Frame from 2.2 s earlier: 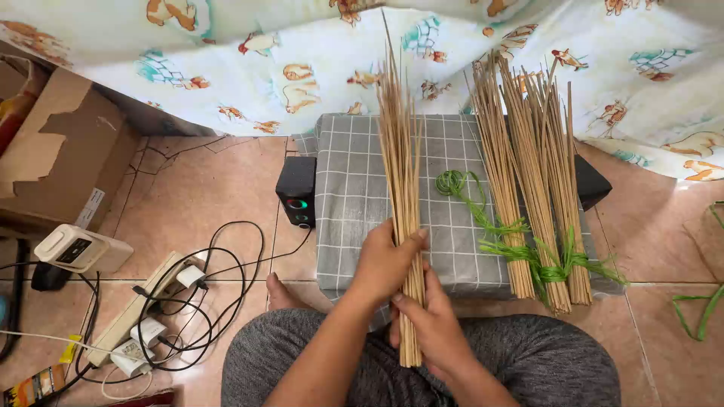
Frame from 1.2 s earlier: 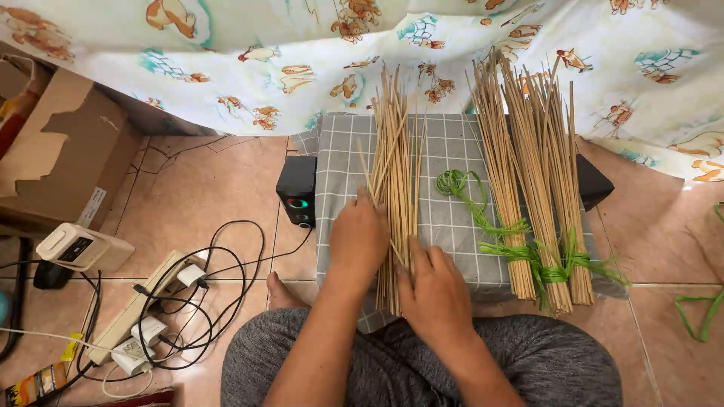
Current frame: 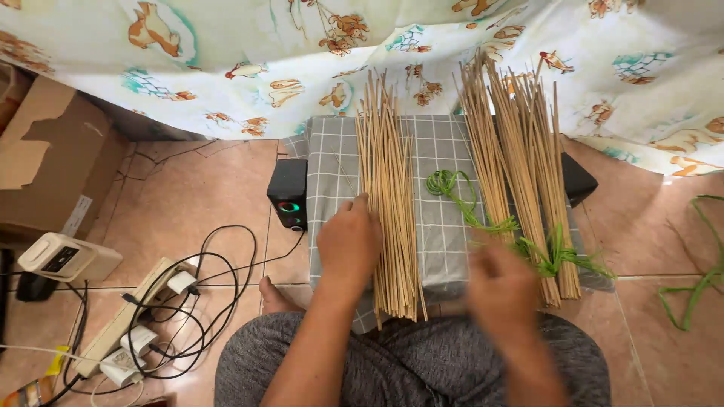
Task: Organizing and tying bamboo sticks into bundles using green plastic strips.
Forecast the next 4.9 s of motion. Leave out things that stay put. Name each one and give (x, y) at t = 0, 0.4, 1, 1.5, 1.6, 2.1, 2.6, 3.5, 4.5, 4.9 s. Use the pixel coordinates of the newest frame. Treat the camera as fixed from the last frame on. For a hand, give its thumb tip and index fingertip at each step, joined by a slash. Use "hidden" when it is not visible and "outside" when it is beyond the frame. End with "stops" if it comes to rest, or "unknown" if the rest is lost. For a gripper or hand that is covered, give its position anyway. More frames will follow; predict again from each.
bundle of bamboo sticks: (389, 198) (366, 213) stops
bundle of bamboo sticks: (552, 192) (553, 192) (621, 223) (423, 211) (392, 195) (301, 161) (281, 158) (315, 166) (349, 197) (310, 185)
green plastic strip: (568, 258) (569, 249) (634, 327) (475, 360) (438, 341) (388, 299) (374, 286) (377, 298) (391, 303) (386, 291)
left hand: (371, 216)/(362, 197) (379, 217)/(370, 202) (416, 226)/(403, 204) (479, 269)/(494, 246) (442, 249)/(445, 229) (379, 219)/(364, 177) (352, 207)/(341, 179) (369, 217)/(365, 192) (385, 219)/(384, 199) (359, 209)/(360, 184)
right hand: (476, 261)/(473, 236) (560, 250)/(575, 229) (646, 316)/(652, 290) (487, 327)/(457, 293) (487, 308)/(464, 279) (419, 297)/(414, 282) (405, 311)/(398, 301) (410, 319)/(416, 322) (427, 304)/(420, 294) (466, 264)/(447, 260)

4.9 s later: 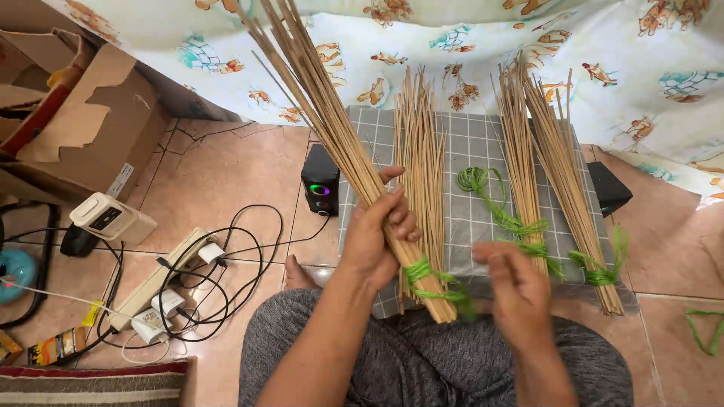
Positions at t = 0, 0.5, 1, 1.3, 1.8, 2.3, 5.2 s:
bundle of bamboo sticks: (354, 164) (323, 159) (261, 176) (251, 189) (284, 151) (243, 146) (397, 192)
green plastic strip: (421, 272) (423, 262) (449, 257) (438, 228) (465, 266) (459, 273) (491, 192)
left hand: (398, 193)/(399, 169) (386, 197)/(378, 170) (335, 184)/(320, 168) (305, 184)/(292, 175) (378, 197)/(364, 182) (327, 174)/(312, 168) (380, 203)/(368, 197)
right hand: (497, 257)/(475, 252) (426, 299)/(428, 255) (525, 260)/(511, 258) (605, 263)/(592, 258) (564, 250)/(558, 226) (457, 282)/(440, 261) (663, 270)/(686, 247)

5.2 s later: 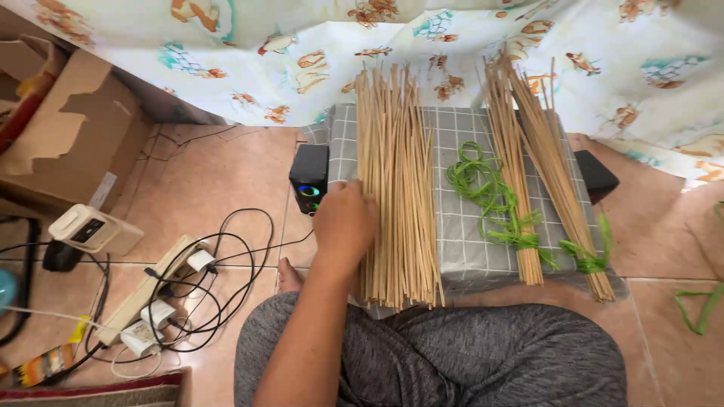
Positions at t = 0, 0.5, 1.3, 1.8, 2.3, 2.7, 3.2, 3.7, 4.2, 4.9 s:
bundle of bamboo sticks: (379, 187) (379, 163) stops
bundle of bamboo sticks: (558, 185) (559, 189) (626, 218) (481, 207) (315, 155) (274, 154) (310, 167) (319, 161) (312, 161) (314, 153)
green plastic strip: (592, 262) (586, 247) (690, 346) (568, 333) (433, 272) (419, 259) (437, 269) (450, 284) (430, 277) (415, 277)
left hand: (369, 200)/(356, 194) (372, 188)/(364, 178) unknown
right hand: (651, 253)/(673, 229) (570, 252)/(597, 224) (622, 347)/(663, 304) (551, 329)/(539, 289) (454, 263)/(493, 209) (421, 310)/(401, 292) (436, 294)/(437, 239) (470, 277)/(428, 266) (453, 282)/(443, 260) (441, 289)/(437, 279)

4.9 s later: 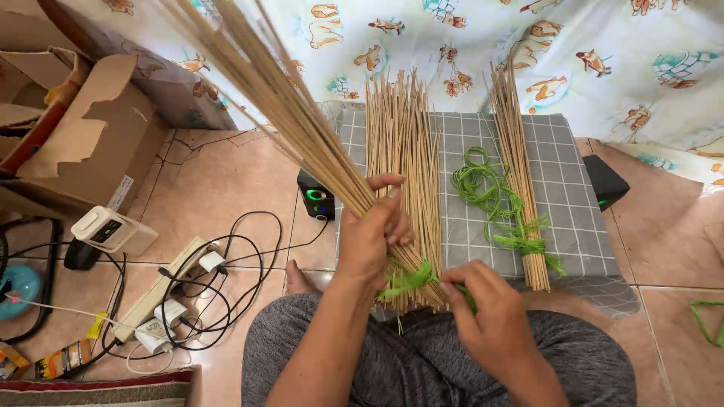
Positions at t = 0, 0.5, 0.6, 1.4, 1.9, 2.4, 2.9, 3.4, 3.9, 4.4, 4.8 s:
bundle of bamboo sticks: (322, 156) (336, 164) (344, 164) (368, 186) (327, 172) (231, 183) (222, 188) (275, 167) (231, 171) (323, 167) (380, 163)
green plastic strip: (419, 278) (424, 283) (424, 286) (436, 289) (439, 262) (432, 233) (435, 234) (433, 262) (512, 185) (501, 191) (501, 191)
left hand: (396, 196)/(399, 181) (399, 199)/(402, 185) (402, 201)/(406, 188) (408, 198)/(412, 188) (382, 193)/(387, 169) (324, 180)/(320, 165) (305, 177)/(296, 165) (377, 194)/(373, 178) (334, 188)/(328, 170) (393, 208)/(396, 193) (423, 218)/(418, 197)
right hand: (447, 293)/(443, 283) (448, 288)/(443, 276) (450, 297)/(443, 279) (464, 283)/(463, 277) (511, 245)/(464, 220) (513, 272)/(511, 242) (704, 283)/(688, 270) (412, 270)/(411, 238) (491, 187)/(508, 178) (473, 227)/(496, 198) (413, 308)/(421, 247)

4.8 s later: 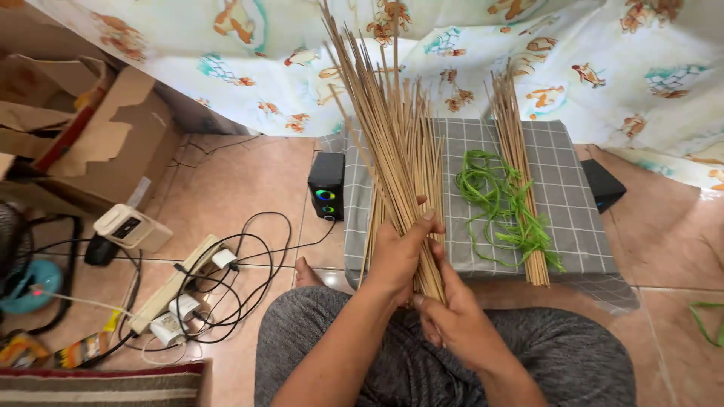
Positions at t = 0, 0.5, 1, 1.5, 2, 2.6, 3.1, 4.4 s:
bundle of bamboo sticks: (390, 170) (358, 183) (371, 177) (370, 191) (389, 190) (386, 194) (391, 193) hidden
bundle of bamboo sticks: (518, 175) (518, 175) (518, 175) (518, 175) (518, 175) (518, 175) (520, 178) (552, 190)
green plastic strip: (531, 242) (531, 242) (531, 242) (531, 242) (531, 242) (531, 242) (522, 243) (618, 255)
left hand: (430, 219)/(425, 201) (366, 201)/(371, 201) (370, 199)/(357, 192) (357, 195)/(352, 200) (375, 196)/(373, 200) (368, 204)/(363, 198) (375, 202)/(369, 193) (376, 198)/(369, 192)
right hand: (419, 305)/(427, 249) (460, 268)/(474, 229) (450, 267)/(467, 229) (450, 263)/(463, 231) (431, 257)/(447, 228) (484, 247)/(483, 232) (528, 232)/(537, 218) (593, 266)/(631, 219)

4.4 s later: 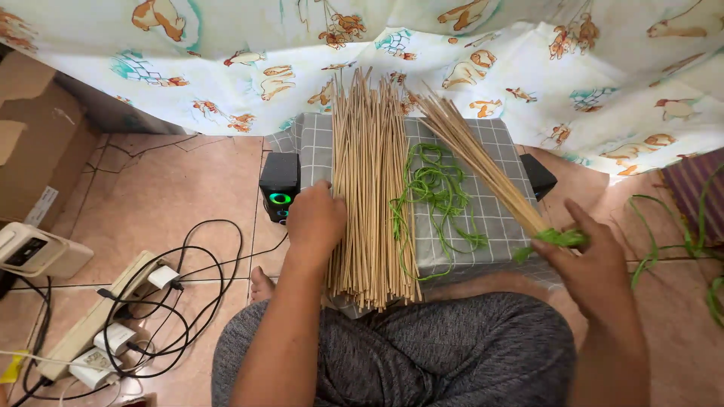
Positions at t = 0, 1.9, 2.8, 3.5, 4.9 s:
bundle of bamboo sticks: (499, 183) (293, 159) (302, 152) (356, 162) (327, 166)
green plastic strip: (558, 239) (394, 243) (384, 250) (386, 273) (401, 264)
left hand: (335, 200)/(327, 193) (361, 179)/(358, 165) (365, 181)/(362, 170) (392, 198)/(391, 189) (374, 192)/(374, 165)
right hand: (537, 250)/(566, 206) (530, 364)/(551, 290) (403, 283)/(403, 278) (405, 291)/(399, 284) (441, 238)/(411, 219)

